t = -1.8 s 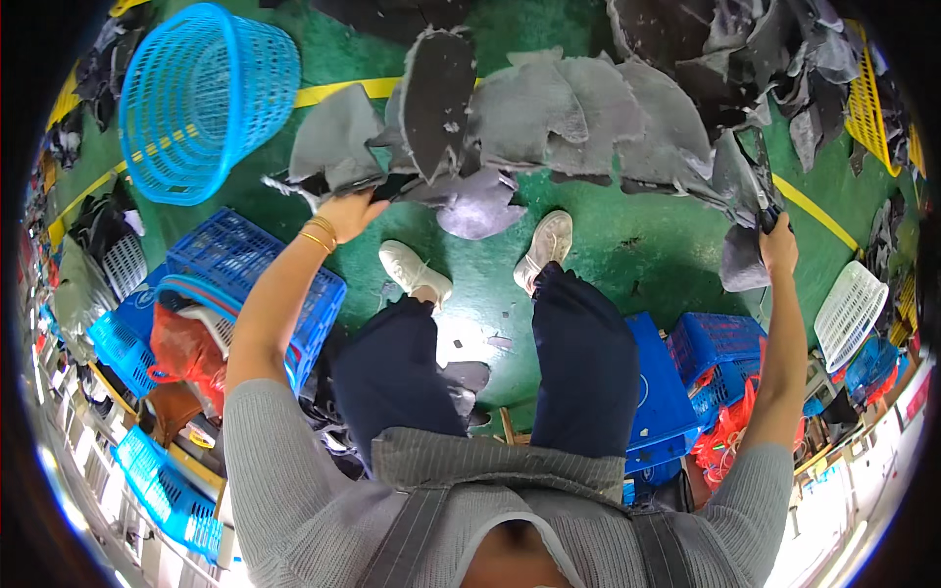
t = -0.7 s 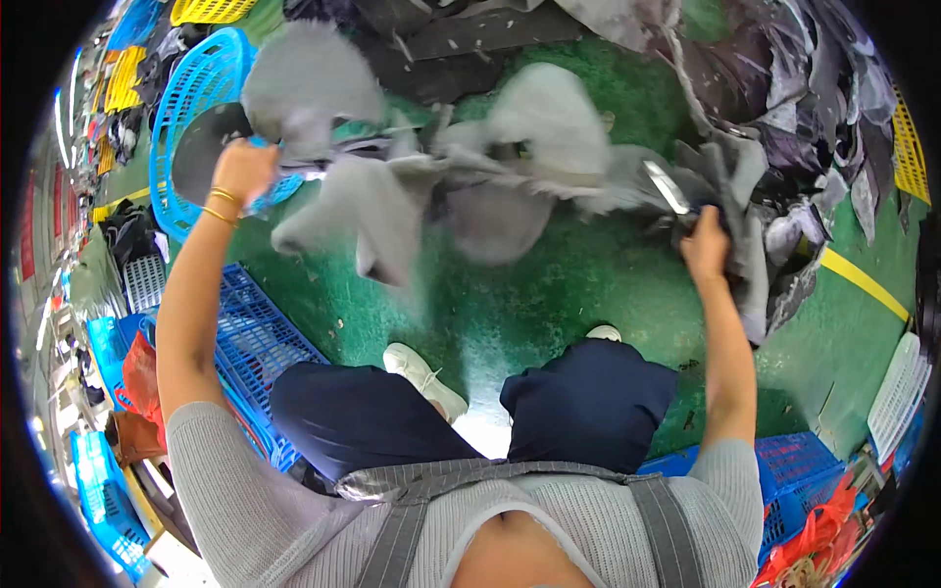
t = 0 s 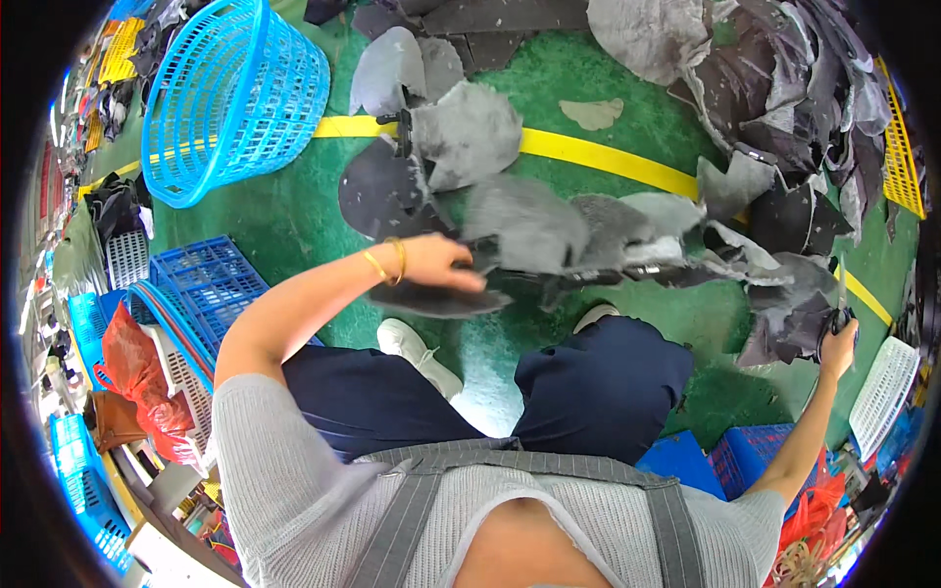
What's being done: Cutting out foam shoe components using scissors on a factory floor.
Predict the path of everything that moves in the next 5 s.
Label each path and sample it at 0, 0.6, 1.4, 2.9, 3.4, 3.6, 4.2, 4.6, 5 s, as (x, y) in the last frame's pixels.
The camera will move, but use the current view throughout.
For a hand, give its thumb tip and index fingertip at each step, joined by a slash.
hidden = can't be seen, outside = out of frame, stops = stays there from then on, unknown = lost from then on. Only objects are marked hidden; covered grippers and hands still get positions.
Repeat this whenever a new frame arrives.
black-handled scissors: (841, 306) (837, 363) (835, 312) (476, 284) (478, 270) (480, 270) (497, 257) (519, 276) (497, 275)
long chain of grey foam pieces: (588, 243) (590, 269) (562, 291) (587, 249) (584, 247) (588, 242) stops
bunch of dark grey foam shoe pieces: hidden hidden hidden (428, 200) (427, 200) (426, 198) (422, 199) (403, 208) (395, 229)
left hand: (473, 267)/(456, 249) (368, 193)/(370, 176) (339, 261)/(343, 258) (427, 256)/(426, 251) (426, 245)/(425, 239) (431, 242)/(427, 234) (439, 240)/(424, 236) (412, 250)/(407, 239) (409, 255)/(408, 239)
right hand: (836, 326)/(848, 322) (826, 376)/(841, 375) (838, 322)/(843, 300) (459, 292)/(471, 277) (469, 282)/(464, 271) (464, 293)/(474, 256) (493, 257)/(479, 254) (502, 270)/(509, 287) (485, 288)/(490, 276)

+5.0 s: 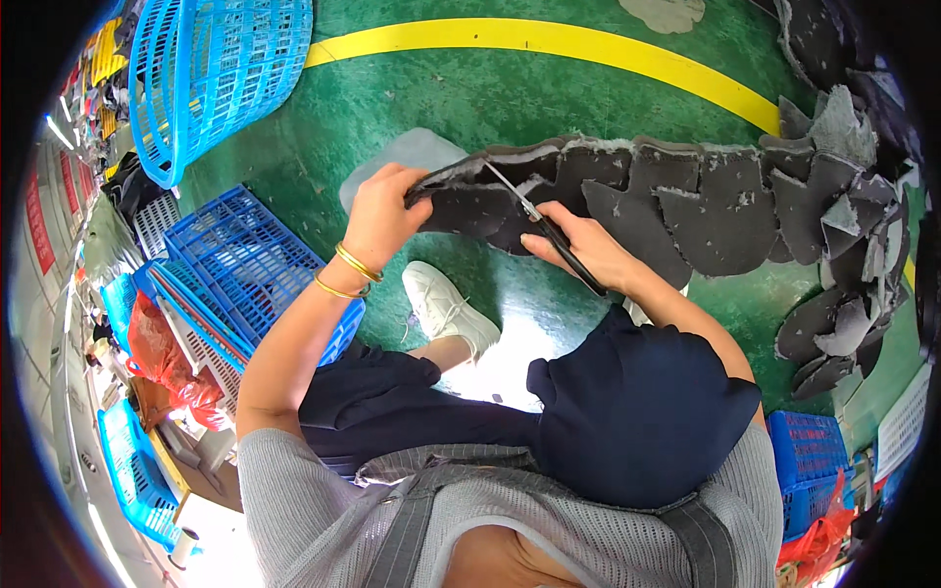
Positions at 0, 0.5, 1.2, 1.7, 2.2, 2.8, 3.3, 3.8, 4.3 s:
black-handled scissors: (544, 225) (547, 222) (605, 215) (603, 214) (588, 206) (568, 197) (568, 181) (655, 215) (637, 180)
long chain of grey foam pieces: (679, 203) (675, 202) (715, 203) (715, 203) (719, 200) (702, 189) (706, 190) (734, 180) (754, 187)
bunch of dark grey foam shoe pieces: (404, 169) (435, 238) (468, 256) (422, 297) (520, 238) (508, 262) (512, 262) (412, 256) (538, 187)
left hand: (425, 202)/(423, 179) (427, 202)/(439, 167) (486, 224)/(495, 204) (388, 297)/(405, 291) (521, 195)/(521, 177) (514, 206)/(518, 192) (506, 203)/(511, 196) (374, 257)/(397, 220) (550, 141)/(553, 122)
right hand: (525, 247)/(535, 222) (530, 226)/(526, 218) (589, 217)/(591, 221) (582, 204)/(589, 221) (572, 204)/(572, 203) (548, 203)/(552, 183) (549, 191)/(555, 172) (690, 248)/(623, 212) (620, 165)/(624, 180)

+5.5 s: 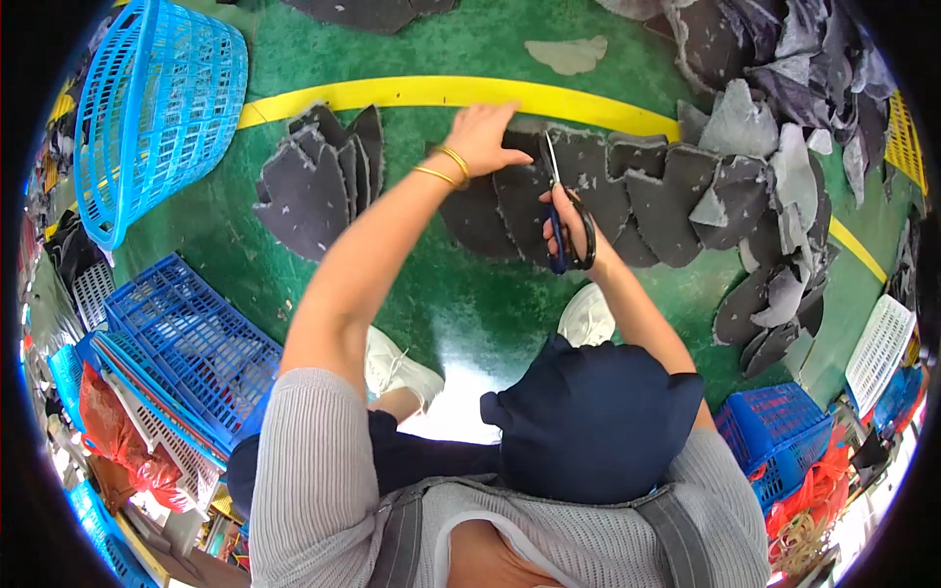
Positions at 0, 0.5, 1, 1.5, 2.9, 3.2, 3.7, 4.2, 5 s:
black-handled scissors: (563, 206) (502, 218) (579, 215) (484, 265) (501, 250) (481, 224) (565, 278) (526, 268) (509, 266)
long chain of grey foam pieces: (676, 191) (668, 218) (698, 205) (618, 212) (647, 212) (650, 214) (671, 223) (656, 223) (629, 209)
bunch of dark grey foam shoe pieces: hidden (396, 254) (502, 225) (383, 259) (316, 213) stops
bunch of dark grey foam shoe pieces: hidden hidden hidden hidden (408, 264) (444, 278) (412, 333) (437, 294) (435, 316)
left hand: (526, 154)/(518, 103) (413, 212)/(397, 200) (522, 173)/(512, 154) (387, 234)/(371, 224) (454, 201)/(440, 198) (463, 200)/(460, 205) (445, 292)/(438, 265) (457, 237)/(453, 222) (451, 258)/(454, 246)
right hand: (558, 184)/(542, 201) (481, 213)/(481, 217) (567, 204)/(562, 210) (463, 263)/(468, 271) (480, 256)/(494, 245) (461, 229)/(476, 220) (554, 290)/(551, 277) (508, 272)/(509, 265) (488, 275)/(496, 270)

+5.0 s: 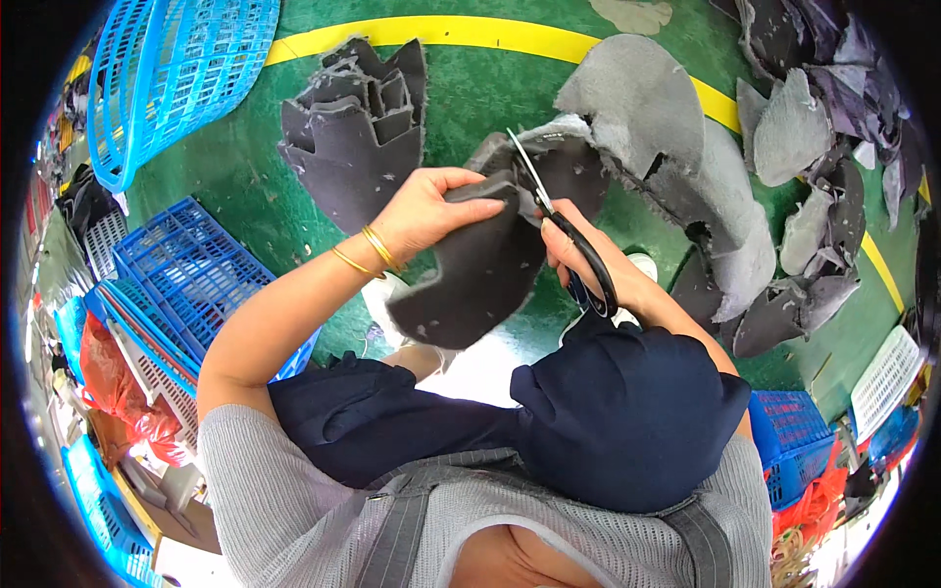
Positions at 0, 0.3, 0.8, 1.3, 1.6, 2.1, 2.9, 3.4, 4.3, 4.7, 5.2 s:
black-handled scissors: (559, 225) (555, 207) (569, 181) (507, 173) (492, 187) (486, 175) (593, 175) (753, 330) (878, 380) (858, 91) (532, 205)
long chain of grey foam pieces: (684, 184) (691, 177) (689, 153) (659, 131) (652, 134) (648, 131) (660, 148) (660, 148) (654, 281) (634, 178) (628, 178)
bunch of dark grey foam shoe pieces: (473, 272) (508, 285) (499, 260) (446, 264) (435, 253) (406, 262) (365, 182) (305, 131) stops
bunch of dark grey foam shoe pieces: hidden hidden hidden hidden hidden hidden hidden hidden hidden (478, 190) (464, 206)
left hand: (496, 210)/(499, 198) (516, 202)/(522, 192) (515, 183)/(530, 168) (458, 192)/(468, 179) (441, 201)/(454, 183) (411, 190)/(420, 180) (340, 146)/(324, 102) (439, 155)/(471, 121) (432, 254)/(472, 243) (464, 150)/(462, 122) (458, 153)/(468, 160)
right hand: (539, 231)/(542, 229) (531, 243)/(563, 179) (541, 209)/(555, 153) (484, 172)/(490, 169) (479, 201)/(470, 168) (482, 165)/(466, 186) (646, 185)/(562, 175) (737, 315)/(762, 314) (866, 388)/(880, 366) (857, 122)/(864, 93) (516, 191)/(516, 216)

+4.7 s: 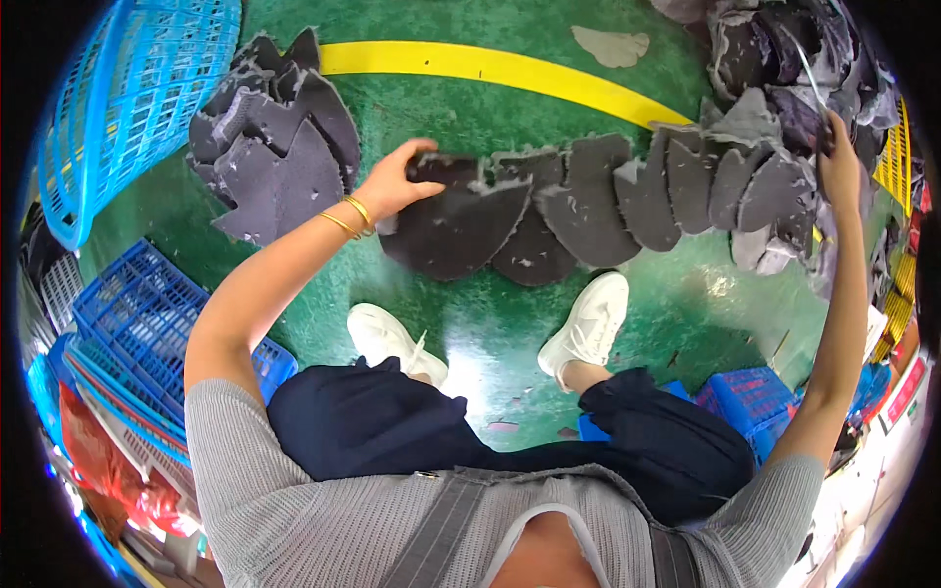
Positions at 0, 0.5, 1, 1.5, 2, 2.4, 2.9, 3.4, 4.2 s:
black-handled scissors: (820, 110) (521, 242) (591, 221) (426, 230) (520, 259) (499, 229) (549, 270) (576, 235) (604, 274)
long chain of grey foam pieces: (603, 198) (603, 205) (652, 194) (555, 229) (563, 238) (585, 229) (592, 232) (661, 252) (690, 245)
bunch of dark grey foam shoe pieces: (453, 220) (440, 239) (490, 234) (370, 265) (305, 310) (399, 237) (268, 230) (269, 199) (269, 199)
bunch of dark grey foam shoe pieces: hidden hidden hidden hidden hidden hidden hidden (471, 232) (425, 309)
left hand: (442, 184)/(437, 153) (440, 189)/(448, 195) (518, 168)/(511, 153) (374, 249)/(360, 241) (282, 322)/(298, 296) (425, 200)/(420, 179) (248, 188)/(231, 123) (513, 172)/(526, 138) (437, 295)/(437, 271)
right hand: (816, 138)/(826, 112) (508, 231)/(502, 251) (574, 208)/(575, 224) (405, 235)/(421, 229) (509, 255)/(502, 263) (488, 217)/(477, 230) (537, 280)/(537, 276) (564, 224)/(556, 240) (594, 284)/(589, 263)

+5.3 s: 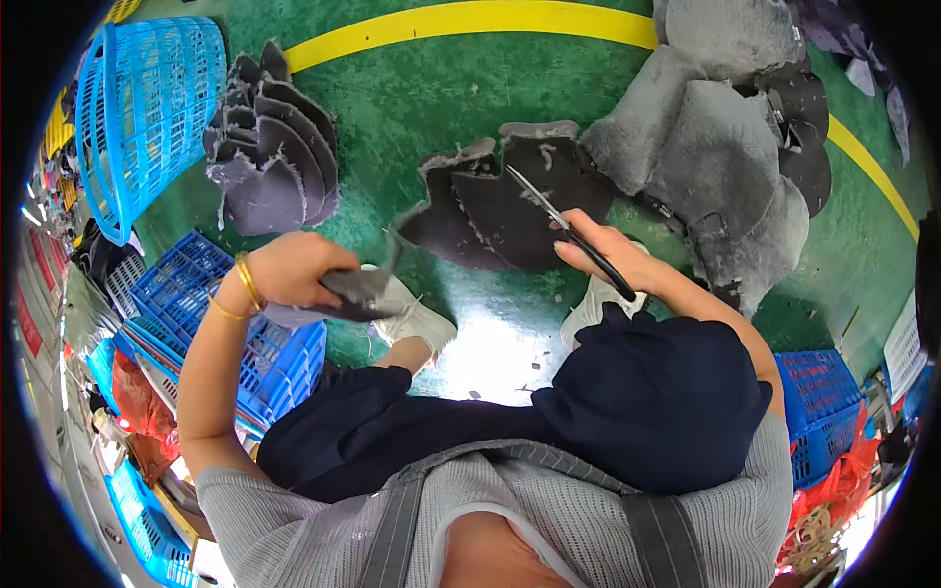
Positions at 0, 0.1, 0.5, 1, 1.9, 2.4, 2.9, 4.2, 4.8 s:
black-handled scissors: (570, 234) (562, 220) (524, 176) (474, 209) (760, 91) (835, 258) hidden (573, 155) (504, 167)
long chain of grey foam pieces: (676, 169) (676, 169) (670, 159) (641, 139) (639, 178) (628, 197) (693, 174) (626, 92) (586, 93)
bunch of dark grey foam shoe pieces: (346, 294) (375, 311) (459, 223) (291, 230) (279, 198) stops
bunch of dark grey foam shoe pieces: hidden hidden hidden hidden hidden hidden (502, 244) (483, 192) (424, 205)
left hand: (333, 305)/(354, 275) (358, 314)/(373, 283) (452, 198)/(451, 177) (260, 224)/(245, 193) (370, 269)/(361, 260) (329, 331)/(313, 326) (514, 171)/(511, 162) (473, 159)/(459, 139) (422, 177)/(405, 169)
right hand: (556, 251)/(560, 226) (541, 225)/(551, 227) (506, 167)/(509, 188) (460, 227)/(458, 218) (743, 102)/(762, 82) (841, 244)/(840, 235) unknown

